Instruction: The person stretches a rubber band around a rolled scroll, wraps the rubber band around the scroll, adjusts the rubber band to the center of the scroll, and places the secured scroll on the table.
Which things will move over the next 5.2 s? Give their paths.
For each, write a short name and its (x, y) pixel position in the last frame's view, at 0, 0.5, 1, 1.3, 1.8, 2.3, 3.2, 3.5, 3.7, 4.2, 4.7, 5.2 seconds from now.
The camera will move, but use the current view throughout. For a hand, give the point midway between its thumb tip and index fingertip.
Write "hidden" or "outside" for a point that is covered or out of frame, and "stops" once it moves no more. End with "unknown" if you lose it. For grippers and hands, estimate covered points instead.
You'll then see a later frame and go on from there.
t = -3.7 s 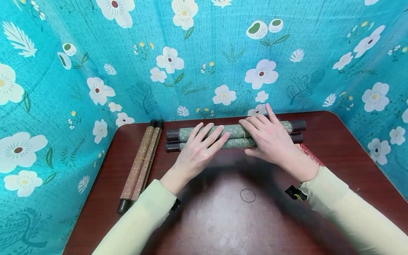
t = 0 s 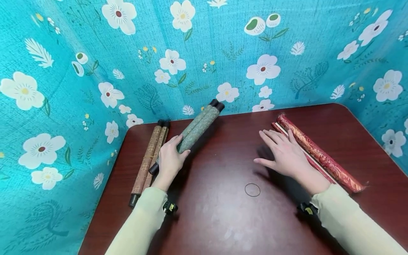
green patterned scroll: (191, 135) (180, 143) (172, 154) (173, 154) (175, 153) (173, 154) stops
left hand: (189, 142) (181, 149) (176, 158) (178, 158) (179, 155) (193, 144) (220, 141) (223, 144) unknown
right hand: (261, 147) (265, 153) (265, 156) (266, 155) (266, 157) (266, 154) (264, 156) (261, 162) (259, 169) (256, 181) stops

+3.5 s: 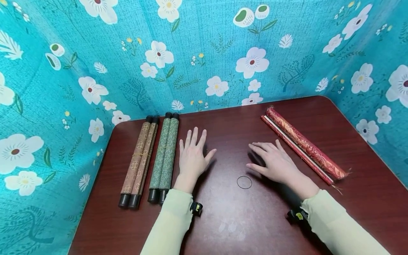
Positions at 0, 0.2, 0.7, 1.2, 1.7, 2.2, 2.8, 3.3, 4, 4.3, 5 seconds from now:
thin dark rubber band: (244, 182) (244, 182) (244, 182) (243, 182) (242, 182) (243, 177) (244, 144) (238, 137) (233, 132) (232, 133) (226, 134)
right hand: (252, 156) (250, 162) (248, 174) (248, 177) (247, 175) (249, 168) (249, 144) (246, 135) (244, 130) (243, 130) (238, 136)

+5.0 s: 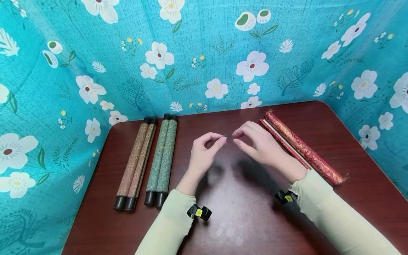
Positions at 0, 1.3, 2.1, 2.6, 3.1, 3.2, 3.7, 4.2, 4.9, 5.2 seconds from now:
thin dark rubber band: (226, 137) (224, 140) (225, 135) (222, 132) (218, 131) (216, 130) (214, 132) (213, 133) (213, 136) (213, 137)
left hand: (229, 139) (218, 134) (228, 127) (227, 127) (225, 128) (223, 128) (221, 129) (220, 130) (221, 134) (220, 136)
right hand: (238, 139) (237, 145) (234, 146) (239, 146) (251, 145) (258, 144) (292, 139) (299, 148) stops

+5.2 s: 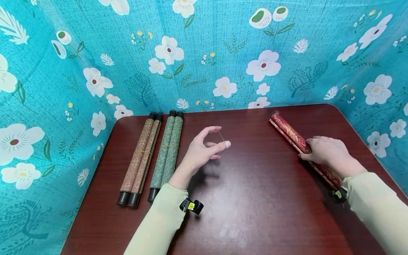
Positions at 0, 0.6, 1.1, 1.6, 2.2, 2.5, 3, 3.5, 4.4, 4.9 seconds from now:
red and gold scroll: (307, 149) (307, 145) (306, 133) (296, 128) (288, 131) (287, 133) (287, 135) (287, 135) (286, 129) (282, 129)
thin dark rubber band: (222, 137) (222, 138) (220, 138) (221, 135) (221, 130) (223, 130) (228, 132) (225, 133) (222, 125) (224, 125)
left hand: (229, 136) (229, 138) (228, 137) (228, 133) (230, 127) (233, 128) (237, 131) (234, 135) (231, 136) (232, 129)
right hand: (310, 150) (306, 145) (302, 135) (292, 129) (282, 131) (280, 133) (278, 134) (279, 134) (278, 127) (274, 126)

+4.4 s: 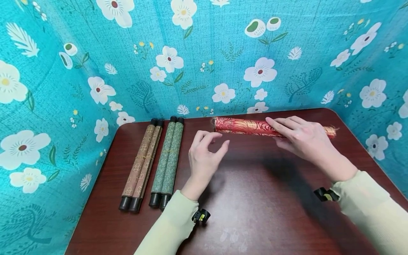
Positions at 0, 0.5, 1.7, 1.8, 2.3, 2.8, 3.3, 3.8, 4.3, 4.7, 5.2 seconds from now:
red and gold scroll: (274, 129) (269, 128) (264, 118) (264, 119) (264, 119) (268, 115) (269, 116) (273, 116) (271, 119) (270, 120) (263, 123)
thin dark rubber band: (220, 129) (222, 129) (230, 128) (232, 129) (240, 129) (232, 127) (231, 127) (233, 128) (233, 126) (232, 125) (222, 124)
left hand: (229, 139) (230, 132) (240, 139) (242, 140) (249, 143) (243, 140) (238, 134) (241, 137) (233, 134) (234, 132) (224, 123)
right hand: (274, 130) (270, 129) (264, 120) (265, 120) (265, 121) (267, 116) (266, 117) (269, 117) (271, 120) (270, 122) (264, 123)

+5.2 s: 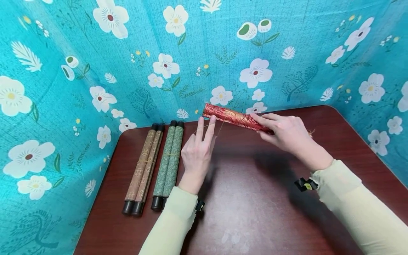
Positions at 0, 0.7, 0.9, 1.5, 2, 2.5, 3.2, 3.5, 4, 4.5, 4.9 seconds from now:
red and gold scroll: (258, 123) (251, 129) (251, 130) (255, 133) (256, 134) (255, 134) (254, 130) stops
thin dark rubber band: (217, 125) (206, 121) (204, 123) (208, 129) (211, 132) (211, 134) (208, 130) (208, 130) (212, 129) (217, 130) (213, 130)
left hand: (218, 125) (210, 119) (211, 120) (212, 128) (218, 133) (217, 136) (210, 132) (210, 130) (213, 128) (221, 128) (214, 128)
right hand: (259, 124) (253, 130) (253, 131) (257, 136) (258, 138) (256, 138) (254, 133) (255, 131) (255, 129) stops

